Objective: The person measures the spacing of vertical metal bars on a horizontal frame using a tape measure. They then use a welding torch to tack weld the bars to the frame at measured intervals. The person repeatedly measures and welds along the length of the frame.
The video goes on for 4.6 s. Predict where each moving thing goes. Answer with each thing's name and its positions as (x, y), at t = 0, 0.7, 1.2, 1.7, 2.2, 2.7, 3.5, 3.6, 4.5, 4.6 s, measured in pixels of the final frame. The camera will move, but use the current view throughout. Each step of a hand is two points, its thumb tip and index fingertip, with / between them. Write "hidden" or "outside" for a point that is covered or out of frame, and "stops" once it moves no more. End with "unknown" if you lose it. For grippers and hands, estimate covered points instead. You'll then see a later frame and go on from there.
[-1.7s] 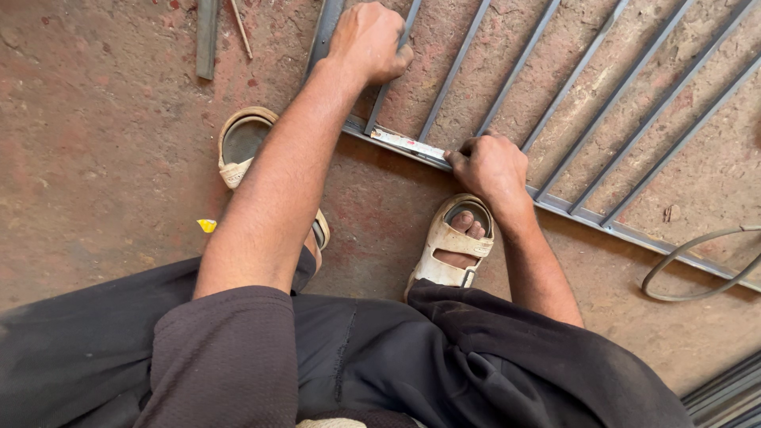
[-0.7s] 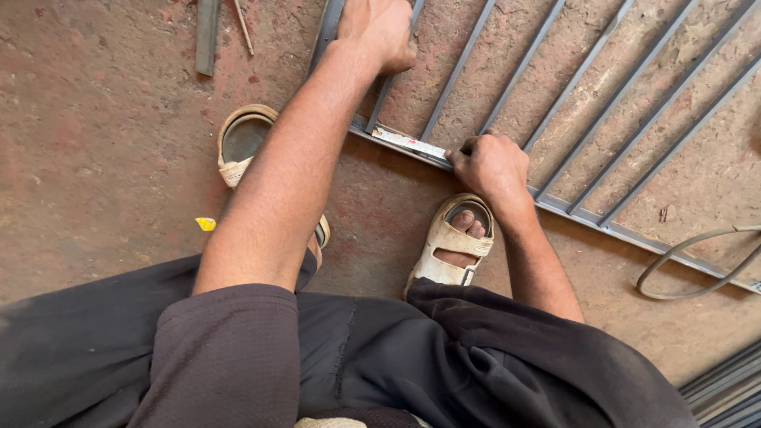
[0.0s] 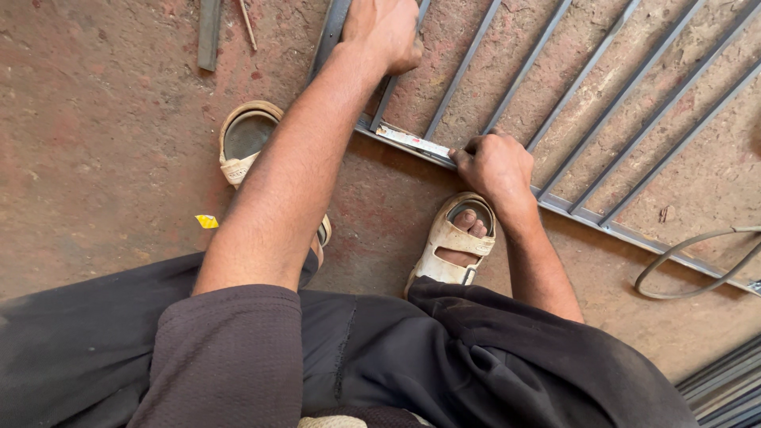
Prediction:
blue tape measure: (477, 159) (430, 118) (429, 121) (575, 207) (574, 225) (570, 234) (543, 240) (543, 238) (557, 255) (553, 257)
right hand: (453, 154)/(467, 153) (408, 113)/(432, 118) (410, 116)/(431, 122) (602, 180)/(587, 177) (592, 215)/(588, 207) (589, 225)/(583, 215) (578, 235)/(566, 225) (577, 233)/(564, 222) (559, 239)/(551, 236) (554, 241)/(556, 241)

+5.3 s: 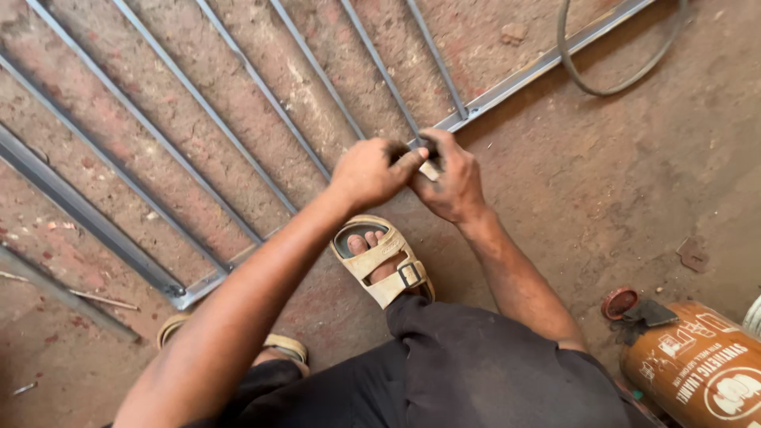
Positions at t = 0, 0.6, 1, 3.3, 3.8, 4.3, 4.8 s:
blue tape measure: (429, 163) (546, 106) (453, 133) (491, 147) (613, 164) (631, 194) (631, 194)
left hand: (426, 156)/(412, 156) (344, 95)/(336, 115) (303, 104)/(286, 108) (83, 199)/(58, 197) (297, 130)/(274, 111) (376, 36)/outside (385, 39)/(336, 9)
right hand: (409, 159)/(425, 132) (517, 104)/(523, 102) (416, 139)/(426, 133) (415, 172)/(437, 159) (604, 154)/(620, 148) (593, 115)/(586, 139) (589, 116)/(581, 141)

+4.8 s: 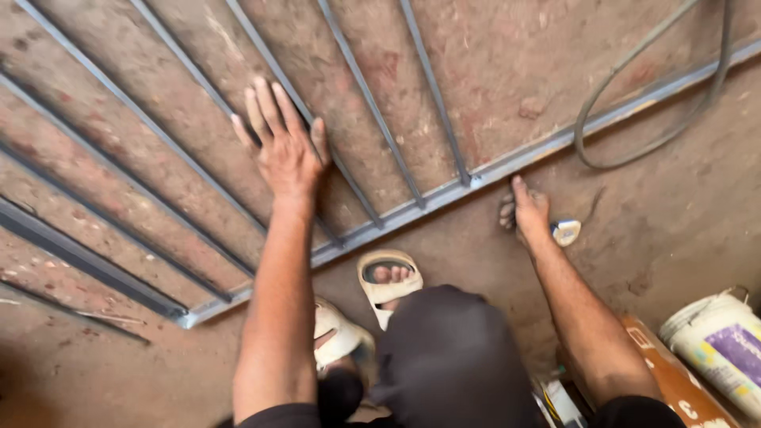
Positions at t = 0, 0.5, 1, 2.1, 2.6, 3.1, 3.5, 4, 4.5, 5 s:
blue tape measure: (566, 232) (566, 232) (566, 232) (566, 232) (534, 247) (455, 186) (482, 141) (553, 80) (539, 97) (543, 114)
thin gray steel bar: (370, 99) (370, 99) (370, 99) (313, 53) outside outside outside outside (338, 108) (286, 5)
left hand: (320, 116)/(273, 84) (304, 119)/(263, 83) (284, 125)/(243, 89) (345, 91)/(334, 95) (366, 113)/(357, 126) (453, 186)/(449, 188) (402, 127)/(399, 137) (336, 59)/(311, 76) (342, 61)/(329, 75) (342, 55)/(330, 70)
right hand: (517, 179)/(509, 199) (492, 188)/(483, 208) (467, 206)/(472, 218) (502, 237)/(510, 231) (525, 267)/(542, 243) (443, 230)/(458, 203) (480, 175)/(472, 158) (517, 95)/(533, 80) (499, 109)/(512, 96) (513, 124)/(526, 111)

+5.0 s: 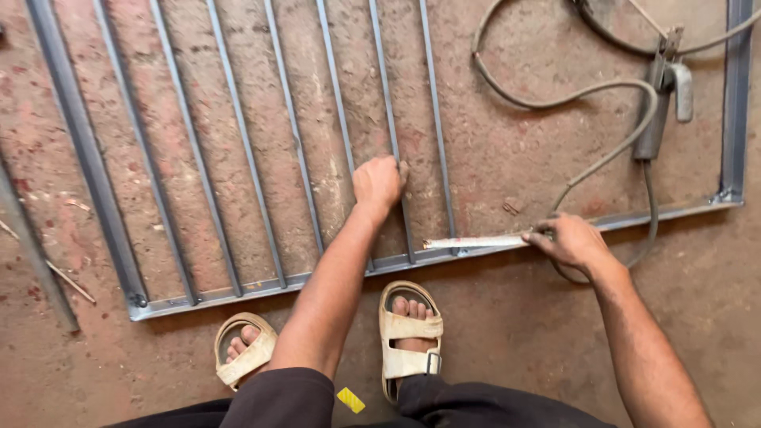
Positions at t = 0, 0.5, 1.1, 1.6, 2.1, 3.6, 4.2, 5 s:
blue tape measure: (545, 238) (544, 223) (529, 219) (527, 222) (527, 223) (555, 238) (536, 320) (536, 320)
welding electrode holder with cable: (656, 105) (656, 105) hidden hidden hidden hidden hidden (701, 172)
thin gray steel bar: (391, 128) (399, 177) (405, 199) (407, 201) (407, 201) (407, 201) (405, 183) (416, 183)
left hand: (406, 163)/(393, 171) (398, 170)/(392, 175) (401, 161)/(389, 165) (403, 162)/(391, 165) (402, 161)/(392, 162) (401, 161)/(389, 164) (401, 159)/(391, 161) (414, 154)/(401, 155)
right hand: (526, 239)/(536, 232) (527, 227)/(533, 217) (511, 222)/(522, 216) (511, 226)/(522, 221) (510, 228)/(521, 222) (536, 242)/(543, 235) (612, 194)/(620, 197) (665, 226)/(675, 205)

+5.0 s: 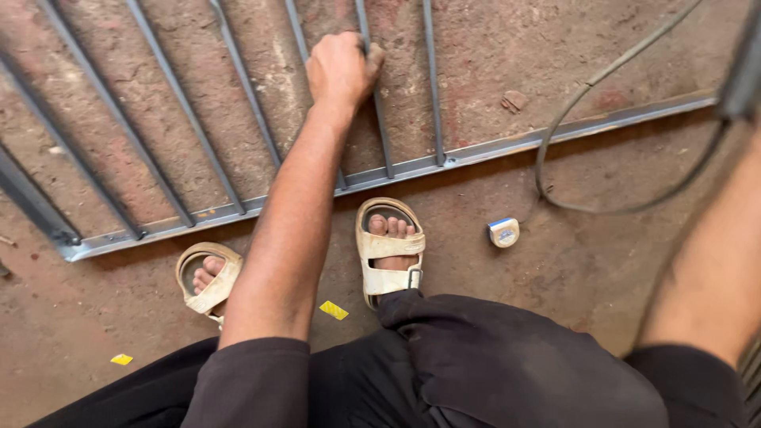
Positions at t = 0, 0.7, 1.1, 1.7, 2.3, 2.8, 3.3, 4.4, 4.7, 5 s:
welding electrode holder with cable: (744, 71) (574, 292) (611, 323) (607, 315) (612, 319) (613, 314) (673, 335) (617, 287) (613, 283) (615, 279)
thin gray steel bar: (376, 89) (329, 18) (345, 74) (359, 117) (350, 70) (347, 68) (366, 118) stops
left hand: (377, 47)/(361, 49) (364, 68)/(348, 73) (361, 63)/(350, 68) (360, 68)/(350, 68) (358, 69)/(348, 69) (353, 66)/(348, 64) (363, 64)/(356, 59) (365, 72)/(358, 66) (367, 73)/(359, 64) (374, 74)/(359, 64)
right hand: (680, 145)/(696, 116) (596, 300)/(596, 244) (580, 334)/(628, 272) (596, 348)/(619, 290) (586, 341)/(628, 282) (600, 333)/(627, 277) (639, 363)/(693, 305) (623, 328)/(644, 255) (625, 329)/(645, 249) (628, 328)/(643, 245)

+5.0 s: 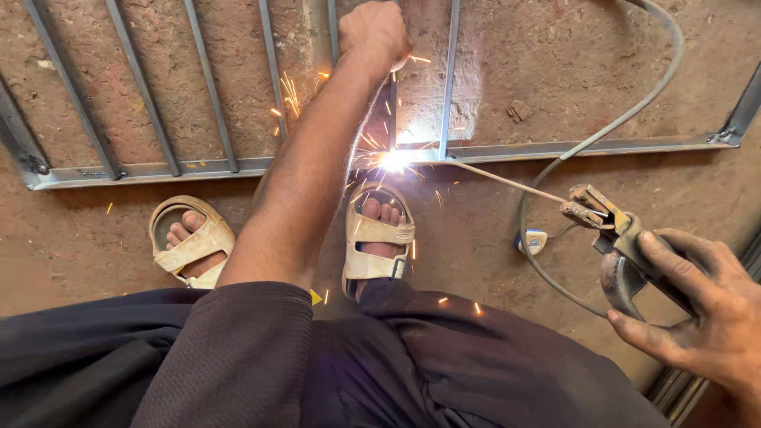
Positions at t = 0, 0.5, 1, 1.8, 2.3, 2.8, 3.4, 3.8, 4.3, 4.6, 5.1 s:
blue tape measure: (531, 241) (531, 241) (531, 241) (542, 233) (469, 124) (493, 125) (481, 129) stops
welding electrode holder with cable: (642, 253) (697, 245) (644, 117) (645, 88) stops
thin gray steel bar: (392, 81) (393, 53) outside (398, 68) stops
thin gray steel bar: (334, 42) (334, 42) (334, 42) (334, 42) (334, 42) (346, 80) stops
left hand: (400, 45)/(386, 32) (395, 42)/(388, 34) (389, 41)/(384, 37) (400, 17)/(377, 36) (462, 100)/(448, 126) (366, 52)/(338, 65) (357, 42)/(343, 62) stops
right hand: (616, 315)/(645, 238) (646, 280)/(679, 229) (671, 98)/(673, 91) (526, 236)/(544, 218) (455, 139)/(477, 114) (489, 138)/(501, 131) (477, 145)/(491, 137) stops

